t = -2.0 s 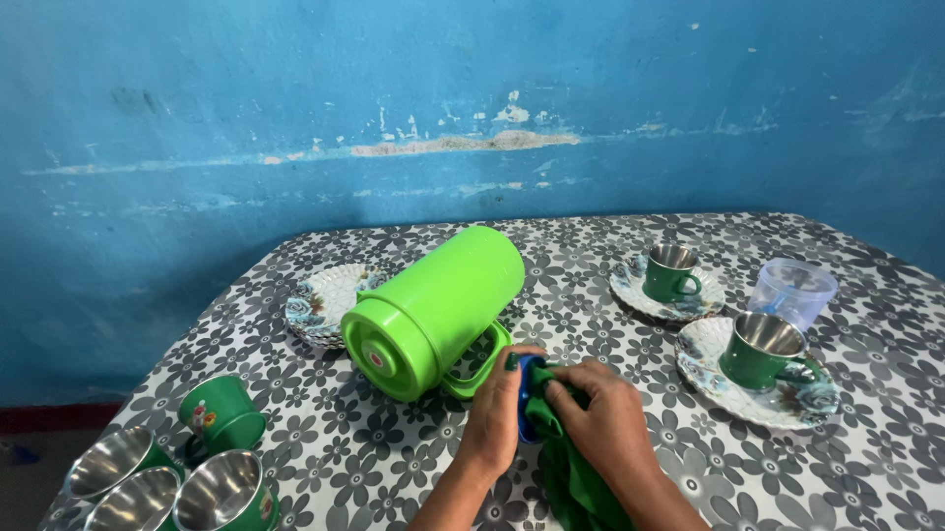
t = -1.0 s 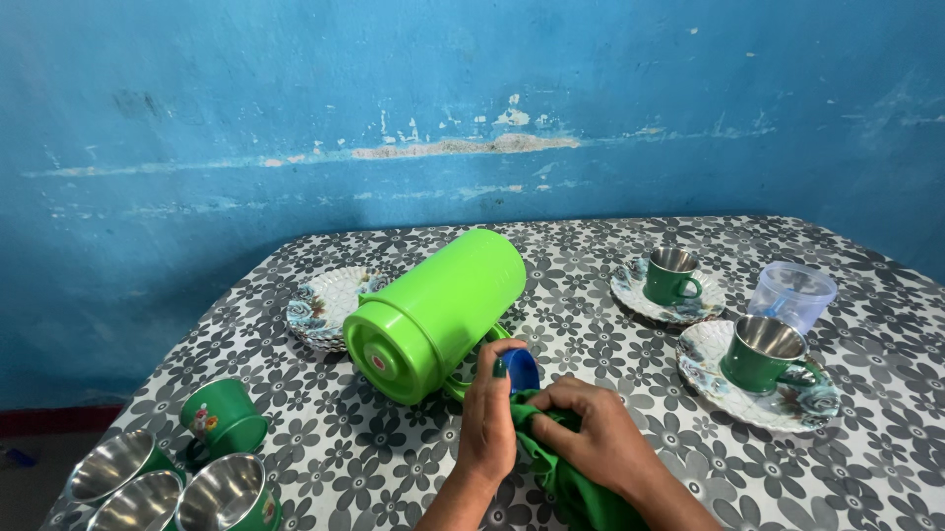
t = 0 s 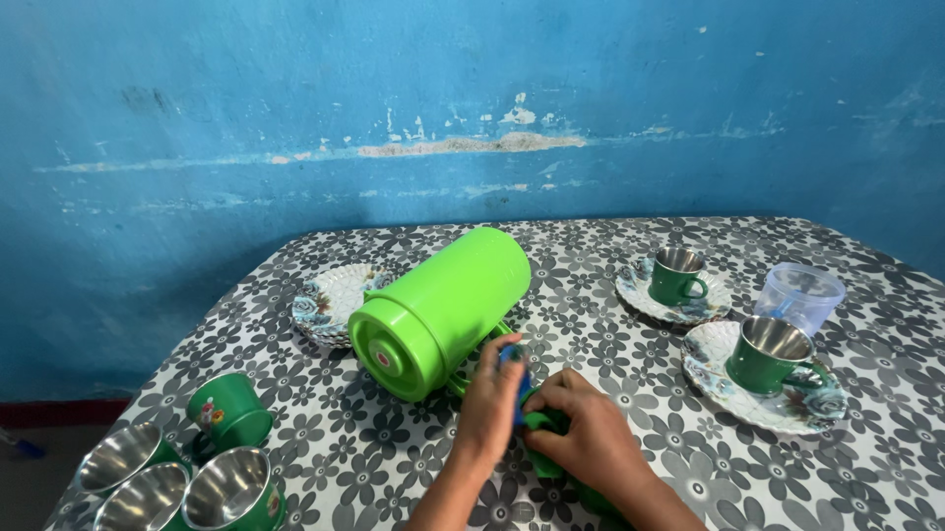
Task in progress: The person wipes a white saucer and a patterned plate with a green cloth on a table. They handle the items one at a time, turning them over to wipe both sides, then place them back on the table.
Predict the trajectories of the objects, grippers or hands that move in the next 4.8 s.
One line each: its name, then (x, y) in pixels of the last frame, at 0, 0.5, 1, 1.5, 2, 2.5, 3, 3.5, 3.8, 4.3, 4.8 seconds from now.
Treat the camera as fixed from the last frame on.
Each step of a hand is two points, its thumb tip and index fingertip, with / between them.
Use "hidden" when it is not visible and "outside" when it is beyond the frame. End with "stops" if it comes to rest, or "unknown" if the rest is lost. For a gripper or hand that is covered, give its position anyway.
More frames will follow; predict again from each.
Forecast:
blue plastic lid: (518, 386) (516, 358) (528, 418) (534, 383) (529, 391) (529, 429) (537, 393) (526, 393) (518, 391) (516, 390) (656, 316)
green cloth: (546, 442) (556, 460) (559, 445) (560, 463) (568, 470) (567, 458) (573, 475) (587, 472) (602, 453) (563, 420) (563, 420)
left hand: (512, 354)/(519, 343) (518, 356)/(516, 337) (516, 364)/(552, 369) (517, 368)/(548, 362) (515, 366)/(547, 364) (520, 370)/(547, 370) (529, 376)/(551, 364) (516, 362)/(535, 347) (502, 346)/(516, 361) (516, 362)/(527, 374) (614, 335)/(610, 317)
right hand: (536, 443)/(533, 413) (526, 442)/(516, 417) (540, 406)/(532, 380) (538, 408)/(531, 382) (544, 420)/(524, 395) (553, 405)/(546, 380) (554, 394)/(558, 378) (558, 408)/(552, 409) (593, 383)/(598, 351) (527, 420)/(531, 336) (620, 353)/(632, 287)

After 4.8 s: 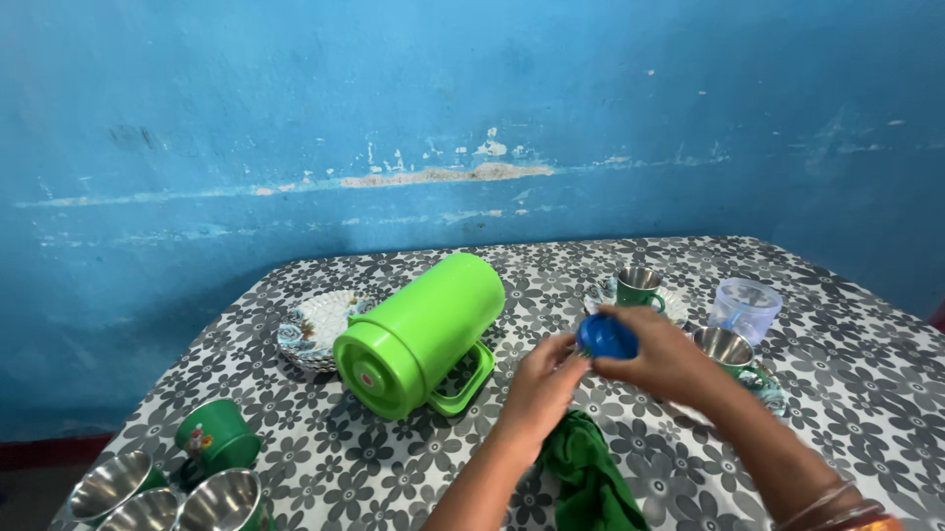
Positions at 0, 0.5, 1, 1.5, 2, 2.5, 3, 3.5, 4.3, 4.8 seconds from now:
blue plastic lid: (607, 338) (740, 307) (755, 307) (755, 295) (752, 298) (737, 314) stops
green cloth: (588, 472) (588, 472) (588, 472) (588, 472) (588, 472) (588, 472) (588, 472) (588, 472) (588, 472) (570, 515)
white saucer with floral face: (322, 324) (322, 324) (322, 324) (322, 324) (322, 324) (322, 324) (322, 324) (330, 315) (295, 345) (320, 227)
lime green thermos jug: (421, 335) (421, 335) (421, 335) (421, 335) (421, 335) (421, 335) (421, 335) (421, 328) (394, 336) (401, 335)
left hand: (586, 355)/(583, 338) (710, 344)/(711, 320) (734, 346)/(725, 320) (744, 342)/(727, 303) (738, 342)/(730, 315) (733, 341)/(724, 299) (570, 290)/(574, 270) (337, 335)/(343, 322) (302, 361)/(312, 362) (296, 231)/(287, 238)
right hand: (594, 371)/(602, 309) (722, 335)/(729, 299) (738, 331)/(744, 298) (738, 316)/(741, 284) (735, 317)/(738, 285) (751, 310)/(749, 274) (568, 303)/(566, 251) (424, 392)/(443, 322) (413, 394)/(433, 332) (508, 451)/(509, 404)

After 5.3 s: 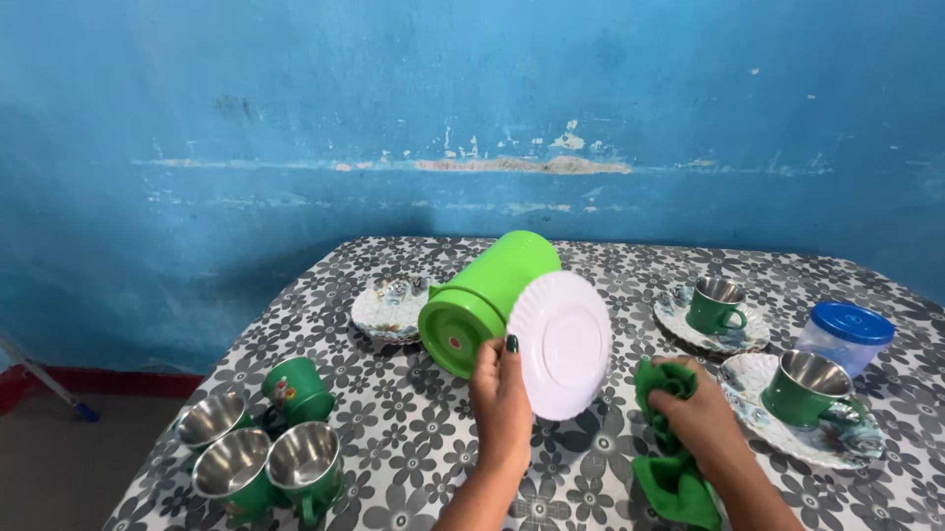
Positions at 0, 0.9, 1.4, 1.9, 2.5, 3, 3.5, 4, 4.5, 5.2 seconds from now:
green cloth: (669, 442) (631, 390) (643, 388) (665, 422) (652, 417) (589, 408) (650, 415) (664, 438) (658, 424) (653, 422)
white saucer with floral face: (558, 345) (601, 371) (610, 391) (626, 384) (616, 383) (626, 361) (625, 385) (632, 386) (616, 397) (615, 403)
left hand: (511, 342)/(525, 339) (560, 369)/(574, 351) (582, 381)/(601, 366) (580, 382)/(600, 375) (570, 376)/(591, 381) (566, 377)/(584, 363) (587, 392)/(605, 377) (593, 390)/(613, 381) (585, 387)/(605, 385) (594, 390)/(615, 392)
right hand: (650, 395)/(652, 363) (642, 374)/(645, 327) (645, 368)/(658, 329) (713, 361)/(700, 339) (700, 362)/(702, 342) (580, 389)/(582, 350) (693, 367)/(704, 338) (714, 369)/(696, 369) (678, 359)/(679, 334) (667, 373)/(675, 346)

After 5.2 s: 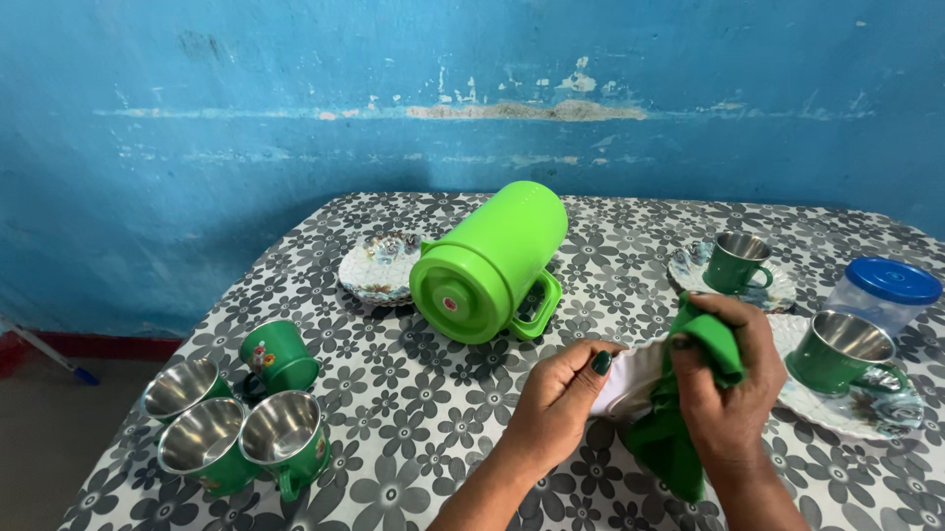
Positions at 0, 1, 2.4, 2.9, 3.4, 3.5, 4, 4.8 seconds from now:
green cloth: (676, 398) (658, 401) (679, 404) (679, 404) (700, 403) (690, 412) (697, 405) (595, 379)
white saucer with floral face: (635, 379) (620, 344) (655, 363) (651, 368) (657, 373) (643, 378) (656, 363) (653, 342)
left hand: (604, 359)/(628, 361) (561, 339)/(576, 324) (601, 359)/(622, 353) (608, 364)/(629, 357) (610, 364)/(631, 377) (604, 363)/(631, 364) (602, 359)/(626, 363) (571, 346)/(588, 337)
right hand: (689, 341)/(699, 309) (693, 322)/(713, 303) (756, 321)/(742, 307) (737, 316)/(736, 294) (731, 325)/(730, 301) (707, 332)/(710, 307) (749, 318)/(750, 307) (597, 368)/(621, 308)

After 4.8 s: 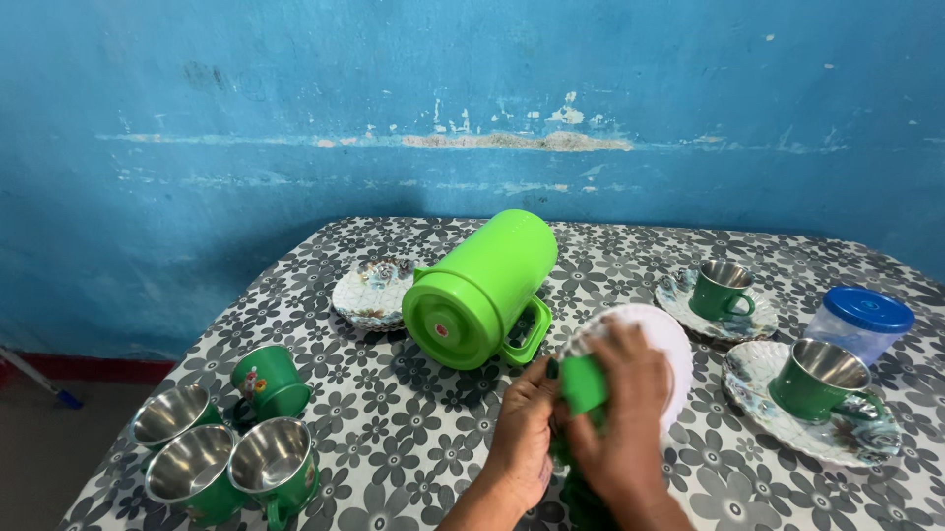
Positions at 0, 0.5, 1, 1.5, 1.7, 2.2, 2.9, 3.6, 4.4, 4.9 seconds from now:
green cloth: (582, 406) (655, 420) (663, 424) (617, 437) (648, 442) (672, 439) (665, 437) (661, 443) (568, 384) (602, 390)
white saucer with floral face: (638, 369) (621, 376) (642, 380) (601, 403) (624, 395) (649, 385) (642, 384) (594, 361) (555, 332) (559, 333)
left hand: (559, 372)/(576, 364) (555, 371)/(572, 361) (582, 388)/(608, 381) (587, 394)/(611, 388) (589, 393)/(611, 389) (582, 383)/(592, 405) (579, 383)/(594, 392) (519, 357)/(536, 346) (509, 359)/(520, 345) (510, 350)/(522, 341)
right hand: (585, 395)/(606, 336) (709, 350)/(712, 343) (743, 346)/(740, 330) (629, 387)/(644, 351) (687, 359)/(688, 335) (735, 343)/(742, 331) (744, 352)/(733, 353) (723, 356)/(697, 359) (555, 426)/(556, 356) (578, 403)/(572, 392)

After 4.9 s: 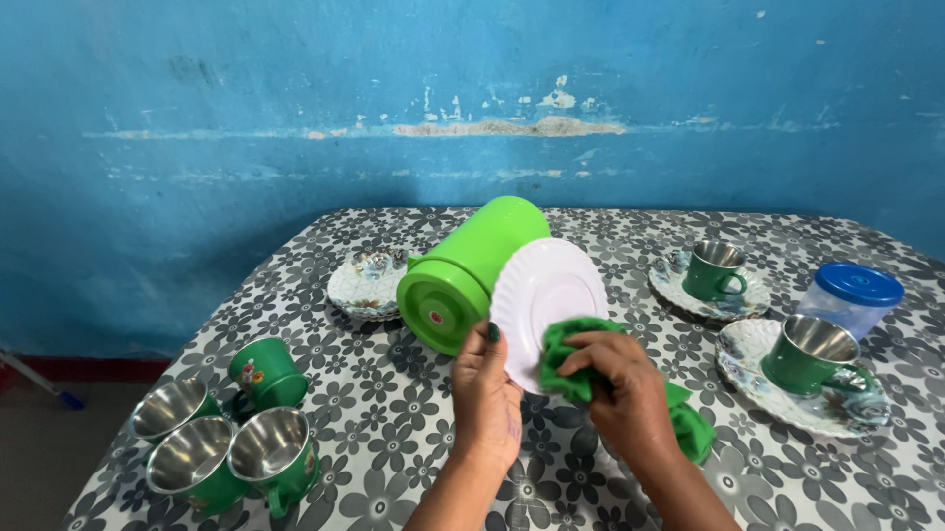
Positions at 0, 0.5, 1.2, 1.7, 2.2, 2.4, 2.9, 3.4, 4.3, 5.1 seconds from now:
green cloth: (594, 369) (616, 374) (623, 376) (615, 403) (618, 391) (630, 383) (626, 380) (637, 369) (597, 382) (641, 398)
white saucer with floral face: (549, 314) (549, 317) (558, 320) (544, 311) (563, 320) (575, 321) (572, 324) (578, 326) (575, 314) (609, 369)
left hand: (501, 333)/(513, 324) (499, 333)/(511, 320) (503, 335)/(516, 327) (497, 335)/(506, 318) (507, 337)/(518, 319) (515, 339)/(528, 326) (516, 341)/(528, 323) (512, 342)/(523, 320) (526, 346)/(529, 326) (567, 363)/(583, 355)
right hand: (570, 383)/(564, 372) (572, 378)/(577, 366) (583, 386)/(560, 377) (581, 374)/(562, 341) (583, 359)/(589, 318) (558, 377)/(564, 326) (595, 374)/(574, 330) (618, 353)/(634, 308) (530, 406)/(516, 370) (677, 329)/(678, 308)

